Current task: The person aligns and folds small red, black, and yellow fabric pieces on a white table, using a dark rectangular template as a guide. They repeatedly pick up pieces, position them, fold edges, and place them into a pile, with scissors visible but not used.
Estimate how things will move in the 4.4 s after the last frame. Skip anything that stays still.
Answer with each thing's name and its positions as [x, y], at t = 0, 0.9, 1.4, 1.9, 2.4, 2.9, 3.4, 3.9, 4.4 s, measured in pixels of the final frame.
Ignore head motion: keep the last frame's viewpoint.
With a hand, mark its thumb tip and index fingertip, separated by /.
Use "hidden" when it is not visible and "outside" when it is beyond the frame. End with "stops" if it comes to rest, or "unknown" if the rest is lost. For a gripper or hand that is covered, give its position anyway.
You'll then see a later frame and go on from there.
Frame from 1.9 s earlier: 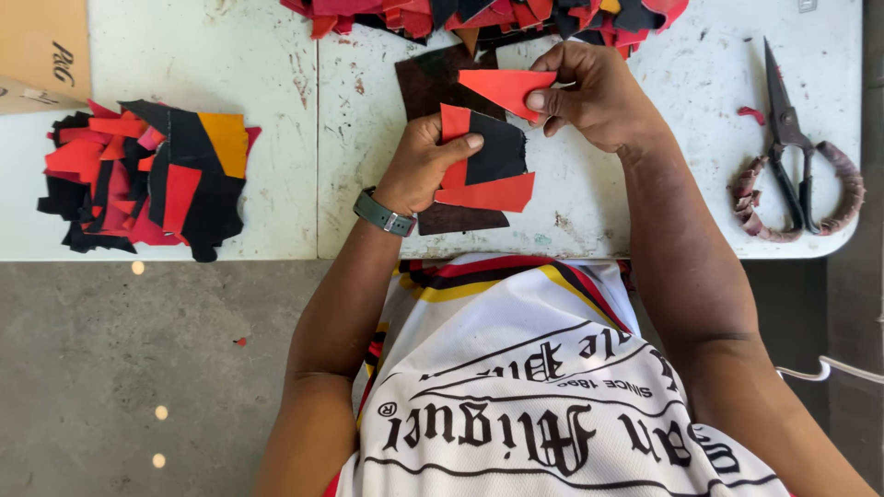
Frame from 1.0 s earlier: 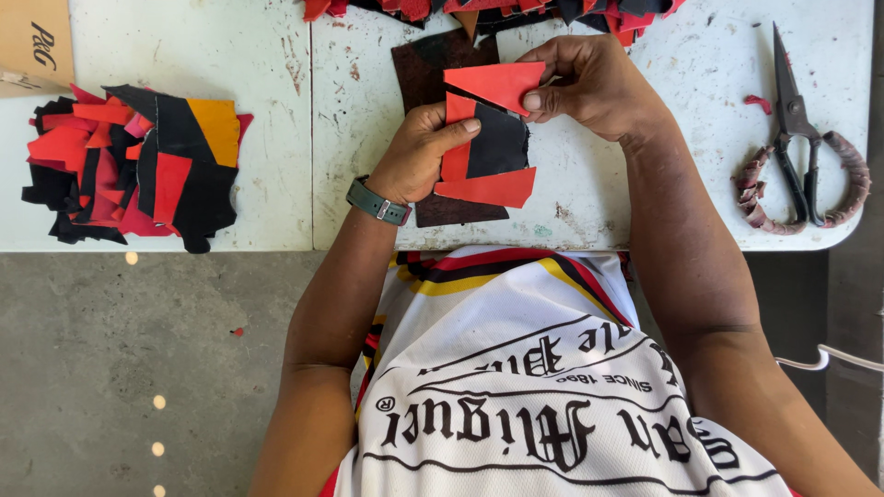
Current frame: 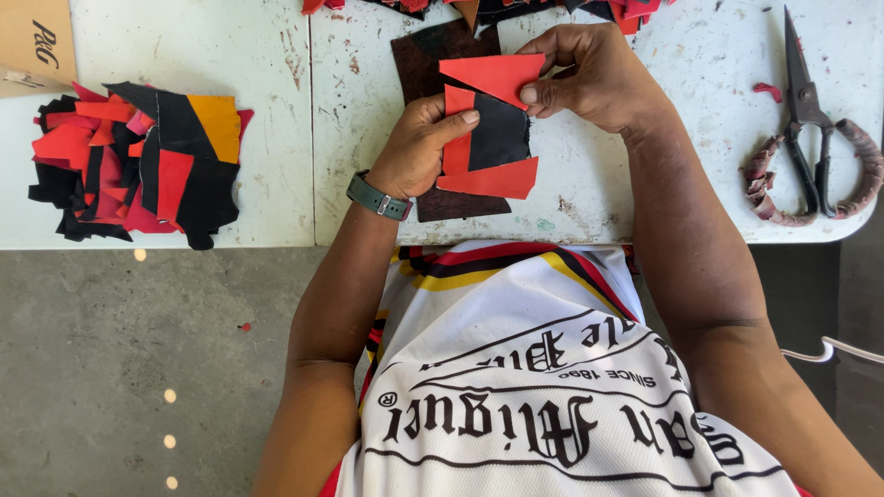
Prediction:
red tapered fabric piece: [497, 77] [498, 75] [496, 77] [493, 77] [508, 8] [520, 19] [533, 56] stops
black patchwork piece with red borders: [489, 144] [491, 143] [490, 144] [488, 144] [438, 63] [433, 16] [433, 28] [442, 34] [447, 37]
left hand: [472, 118]/[485, 108] [472, 116]/[485, 108] [472, 116]/[485, 110] [469, 119]/[481, 113] [321, 101]/[432, 44] [469, 62]/[442, 27] [458, 58]/[432, 36] [465, 72]/[443, 44] [466, 71]/[445, 43]
right hand: [522, 94]/[519, 64] [521, 91]/[518, 64] [520, 94]/[515, 65] [518, 94]/[513, 65] [519, 48]/[530, 29] [496, 62]/[516, 41] [501, 73]/[505, 56] [505, 77]/[509, 42] [500, 90]/[504, 26]

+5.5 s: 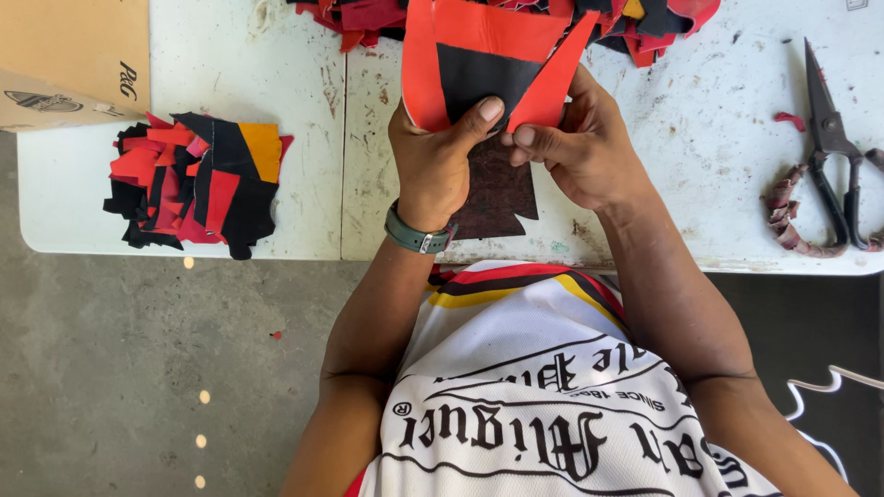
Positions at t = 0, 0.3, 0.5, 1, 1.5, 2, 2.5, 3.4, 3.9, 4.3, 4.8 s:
red tapered fabric piece: [550, 86] [553, 84] [552, 83] [557, 74] [570, 136] [568, 144] [565, 140] [574, 148] [566, 146] [561, 147] [558, 145]
black patchwork piece with red borders: [474, 72] [481, 70] [481, 70] [487, 108] [500, 166] [510, 165] stops
left hand: [491, 102]/[474, 84] [499, 117]/[480, 93] [499, 115]/[480, 88] [516, 134]/[486, 91] [530, 153]/[543, 125] [537, 140]/[529, 137] [534, 135]/[511, 147] [550, 113]/[551, 116] [544, 107]/[544, 110] [540, 103]/[540, 106] [537, 101]/[537, 105]
right hand: [520, 132]/[527, 70] [520, 129]/[530, 68] [519, 125]/[524, 72] [525, 124]/[520, 85] [552, 181]/[548, 135] [562, 152]/[561, 131] [557, 142]/[565, 139] [570, 120]/[574, 109] [561, 120]/[567, 107] [558, 120]/[563, 107] [554, 119]/[561, 103]

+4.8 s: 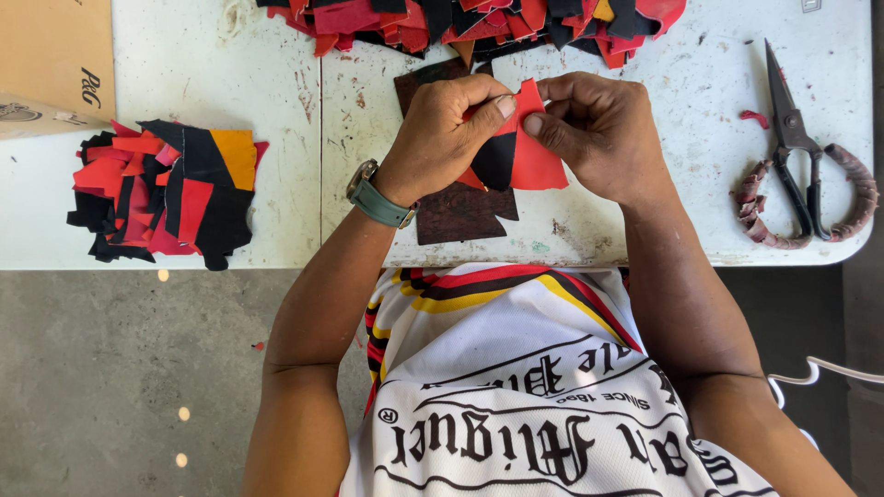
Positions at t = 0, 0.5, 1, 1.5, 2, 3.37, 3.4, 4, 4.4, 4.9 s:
red tapered fabric piece: [535, 146] [533, 148] [541, 140] [546, 146] [539, 140] [536, 124] [538, 123] [530, 110] [514, 123] [518, 127]
black patchwork piece with red borders: [490, 162] [492, 160] [503, 148] [513, 156] [504, 154] [500, 148] [500, 147] [486, 143] [475, 152] [481, 142]
left hand: [512, 103]/[512, 106] [510, 104]/[511, 111] [517, 92]/[522, 101] [521, 93]/[529, 110] [518, 93]/[518, 95] [513, 97]/[512, 91] [512, 95]/[512, 90] [507, 141]/[512, 119] [498, 140]/[475, 51] [496, 146]/[489, 117]
right hand: [530, 120]/[535, 104] [530, 120]/[531, 102] [548, 89]/[544, 86] [551, 99]/[546, 89] [548, 91]/[544, 91] [535, 95]/[536, 95] [538, 92]/[536, 94] [529, 130]/[534, 135] [536, 115]/[541, 98] [512, 92]/[510, 96]

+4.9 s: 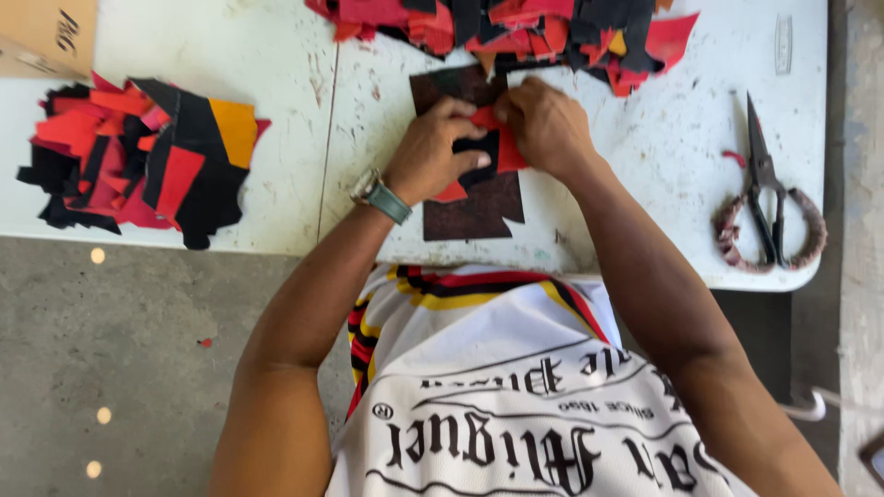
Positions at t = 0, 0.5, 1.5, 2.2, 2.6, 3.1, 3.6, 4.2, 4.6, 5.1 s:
black patchwork piece with red borders: [474, 155] [473, 154] [471, 156] [464, 160] [466, 156] [464, 154] [456, 161] [448, 155] stops
left hand: [487, 160]/[483, 133] [486, 159]/[482, 134] [478, 158]/[477, 136] [470, 166]/[472, 141] [472, 165]/[474, 138] [469, 167]/[471, 139] [455, 144]/[449, 126] [450, 128]/[447, 108] [450, 130]/[441, 114] [448, 132]/[439, 115]
right hand: [509, 112]/[506, 115] [509, 117]/[508, 117] [489, 189]/[499, 141] [485, 182]/[493, 135] [485, 181]/[504, 138] [485, 183]/[512, 153] [495, 257]/[500, 214] [491, 246]/[496, 209] [456, 186]/[484, 115] [487, 260]/[496, 245]

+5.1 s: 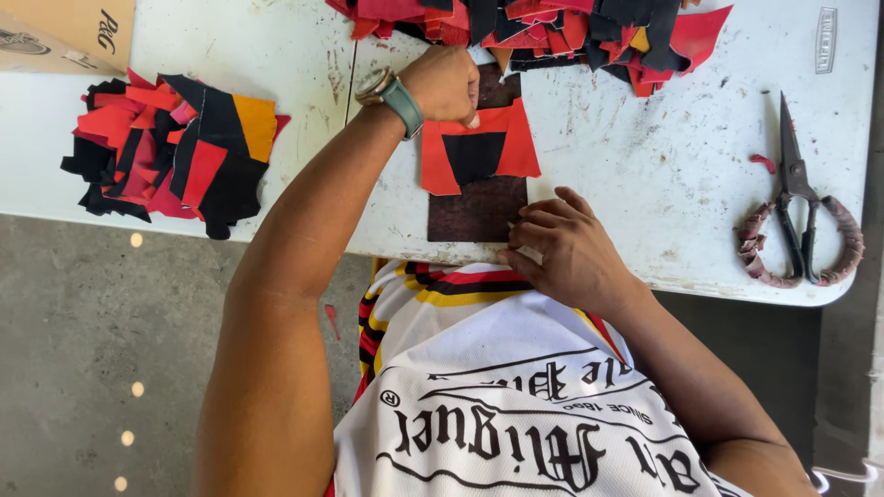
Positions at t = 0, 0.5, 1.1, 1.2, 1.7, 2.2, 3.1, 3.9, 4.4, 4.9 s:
red tapered fabric piece: [519, 145] [519, 145] [519, 145] [519, 145] [519, 145] [519, 145] [324, 91] [258, 121] stops
black patchwork piece with red borders: [467, 152] [465, 151] [466, 157] [466, 157] [466, 157] [466, 157] [307, 146] [235, 165] stops
left hand: [471, 127]/[462, 109] [473, 127]/[468, 99] [343, 121]/[343, 118] [345, 118]/[346, 115] [349, 134]/[345, 132] [363, 144]/[355, 139] [290, 122]/[269, 116] outside outside outside
right hand: [504, 258]/[514, 243] [504, 254]/[511, 242] [581, 178]/[587, 165] [585, 177]/[588, 163] [594, 184]/[602, 160] [586, 188]/[592, 173] [503, 240]/[498, 211] [480, 154]/[480, 117] [461, 98]/[452, 21] [468, 103]/[456, 27]

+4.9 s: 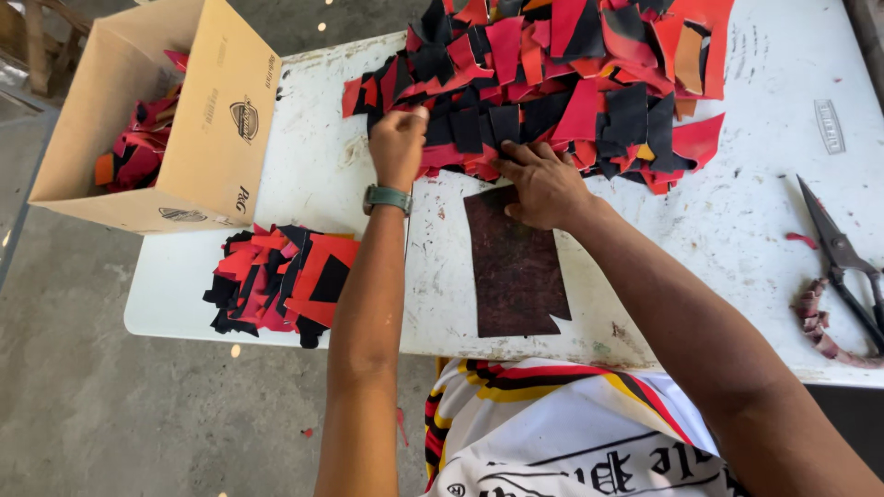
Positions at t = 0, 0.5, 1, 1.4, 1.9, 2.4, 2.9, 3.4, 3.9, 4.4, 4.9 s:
crimson, black and red patchwork piece: hidden [421, 114] [469, 217] [544, 251] [548, 277] [548, 276] [543, 289] [542, 296] [547, 290] stops
small black fabric piece: hidden hidden hidden [552, 214] [567, 223] [569, 222] [574, 241] [570, 211] [558, 221] [555, 230] [554, 232]
left hand: [427, 97]/[422, 109] [416, 109]/[411, 104] [447, 186]/[457, 169] [549, 244]/[542, 212] [515, 238]/[544, 246] [486, 220]/[543, 239] [556, 264]/[552, 265] [530, 252]/[548, 258] [515, 245]/[542, 248] [525, 265]/[544, 250] [525, 268]/[542, 256]
right hand: [511, 214]/[494, 159] [516, 211]/[500, 163] [521, 187]/[519, 172] [569, 220]/[548, 207] [583, 216]/[581, 191] [625, 169]/[588, 186] [570, 239]/[560, 217] [587, 210]/[580, 181] [583, 216]/[579, 203] [580, 222]/[579, 207] [583, 224]/[580, 211]

